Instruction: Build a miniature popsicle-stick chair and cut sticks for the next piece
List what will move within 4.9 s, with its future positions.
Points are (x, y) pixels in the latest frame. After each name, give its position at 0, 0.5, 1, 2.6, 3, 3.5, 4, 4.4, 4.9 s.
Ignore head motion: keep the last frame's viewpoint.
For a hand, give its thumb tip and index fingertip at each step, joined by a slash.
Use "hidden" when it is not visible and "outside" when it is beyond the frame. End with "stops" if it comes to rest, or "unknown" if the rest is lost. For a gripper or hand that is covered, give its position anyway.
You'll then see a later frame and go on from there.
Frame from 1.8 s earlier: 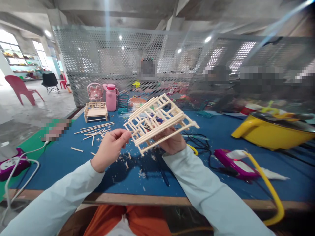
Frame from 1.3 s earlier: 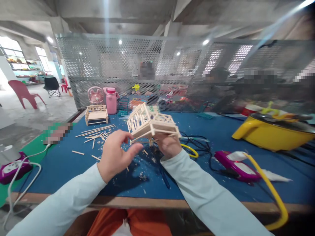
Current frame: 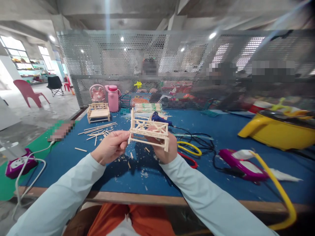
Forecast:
miniature wooden stick chair: (149, 130) (151, 124) (148, 127) (152, 125) (151, 124) (138, 122) (137, 123) (141, 117) (138, 117)
left hand: (132, 133)/(130, 141) (131, 133)/(120, 146) (141, 129)/(142, 135) (147, 134)/(148, 145) (151, 130)/(143, 140) (146, 129)/(147, 131) (141, 133)/(138, 141) (131, 120)/(131, 125) (140, 124)/(134, 140)
right hand: (145, 135)/(146, 135) (151, 129)/(151, 127) (149, 132)/(148, 130) (152, 128)/(154, 119) (151, 130)/(152, 121) (143, 132)/(140, 125) (147, 138)/(143, 128) (153, 129)/(146, 124) (152, 132)/(143, 125)

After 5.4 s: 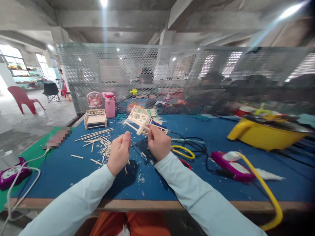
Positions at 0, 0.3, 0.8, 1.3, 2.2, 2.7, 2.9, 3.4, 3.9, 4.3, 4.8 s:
miniature wooden stick chair: (138, 120) (161, 122) (143, 123) (150, 121) (158, 119) (150, 122) (149, 122) (148, 122) (150, 121) (144, 122) (137, 129)
left hand: (129, 132)/(127, 147) (128, 129)/(130, 137) (130, 132)/(131, 139) (120, 125)/(123, 134) (116, 128)/(122, 133) (133, 138)/(128, 142) (128, 137)/(127, 140) (128, 136)/(127, 138) (110, 124)/(113, 132) (133, 135)/(136, 139) (131, 135)/(131, 144)
right hand: (151, 132)/(144, 127) (160, 126)/(163, 120) (143, 127)/(140, 124) (147, 129)/(147, 123) (151, 129)/(150, 124) (144, 130)/(141, 126) (141, 132)/(140, 127) (140, 133)/(142, 131) (142, 132)/(146, 130) (139, 135)/(141, 129) (133, 141)/(132, 135)

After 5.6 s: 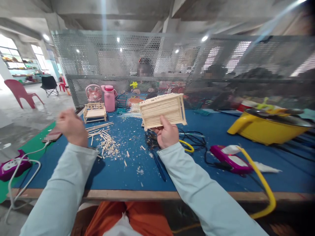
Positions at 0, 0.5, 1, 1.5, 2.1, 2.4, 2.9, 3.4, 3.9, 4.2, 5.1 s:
miniature wooden stick chair: (162, 111) (144, 119) (143, 118) (154, 111) (151, 113) (155, 112) (142, 123) (140, 125) (140, 127) (135, 127) (156, 114)
left hand: (69, 106)/(72, 121) (128, 125)/(123, 129) (122, 122)/(120, 131) (126, 124)/(122, 133) (143, 138)/(139, 154) (117, 116)/(119, 126) (108, 116)/(107, 133) (129, 131)/(134, 127) (132, 133)/(133, 135) (129, 132)/(130, 134) (117, 127)/(112, 130)
right hand: (159, 115)/(158, 114) (144, 124)/(144, 121) (142, 125)/(143, 123) (152, 117)/(150, 117) (148, 120)/(141, 123) (152, 118)/(146, 118) (145, 131)/(147, 127) (145, 127)/(145, 126) (148, 125)/(145, 128) (144, 132)/(142, 129) (152, 126)/(152, 122)

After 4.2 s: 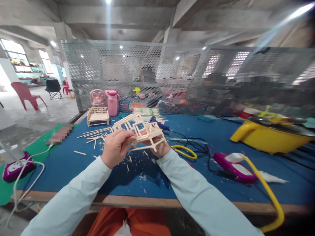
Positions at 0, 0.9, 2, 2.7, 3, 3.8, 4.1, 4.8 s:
miniature wooden stick chair: (139, 132) (159, 120) (156, 122) (151, 129) (155, 128) (155, 141) (157, 130) (160, 126)
left hand: (133, 137)/(134, 139) (120, 131)/(115, 135) (124, 111)/(124, 111) (134, 129)/(128, 122) (131, 132)/(133, 124) (135, 153)/(141, 139) (132, 133)/(129, 128) (111, 128)/(113, 125)
right hand: (147, 137)/(145, 134) (155, 132)/(155, 128) (158, 132)/(156, 126) (155, 136)/(154, 133) (156, 136)/(152, 132) (151, 139)/(149, 143) (156, 137)/(150, 135) (160, 133)/(153, 130)

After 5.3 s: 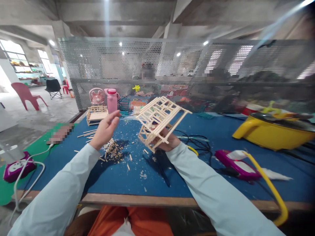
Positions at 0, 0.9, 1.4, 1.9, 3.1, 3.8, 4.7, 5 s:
miniature wooden stick chair: (160, 123) (154, 123) (151, 127) (148, 131) (146, 133) (144, 132) (140, 130) (140, 134)
left hand: (118, 118)/(120, 111) (137, 132)/(133, 133) (132, 127)/(129, 135) (131, 131)/(129, 136) (131, 133)/(130, 131) (127, 128)/(127, 130) (123, 123)/(119, 133) (122, 118)/(126, 114)

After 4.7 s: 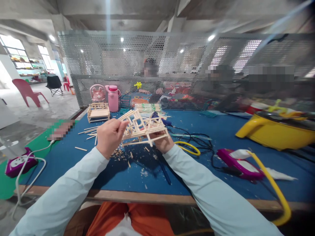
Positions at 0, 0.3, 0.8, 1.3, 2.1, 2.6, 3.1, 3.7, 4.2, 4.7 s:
miniature wooden stick chair: (142, 128) (141, 131) (142, 134) (125, 132) (120, 133) (126, 135) (127, 137) (130, 140) (133, 143) (133, 144)
scissors with red and yellow handles: (186, 149) (186, 149) (186, 149) (173, 150) (155, 158) (154, 161) (159, 160) (151, 159) stops
left hand: (124, 120)/(120, 131) (123, 115)/(127, 111) (127, 117)/(133, 117) (111, 113)/(121, 116) (100, 127)/(109, 119) (102, 130)/(111, 122) (107, 131)/(115, 123) (109, 135)/(118, 125) (111, 138)/(120, 127) (111, 137)/(119, 127)
right hand: (146, 133)/(145, 131) (148, 136)/(144, 131) (148, 133)/(143, 131) (168, 141)/(169, 137) (159, 162)/(156, 148) (158, 168)/(153, 154) (160, 167)/(157, 153) (155, 167)/(150, 151) (156, 167)/(150, 150) (158, 167)/(152, 151)

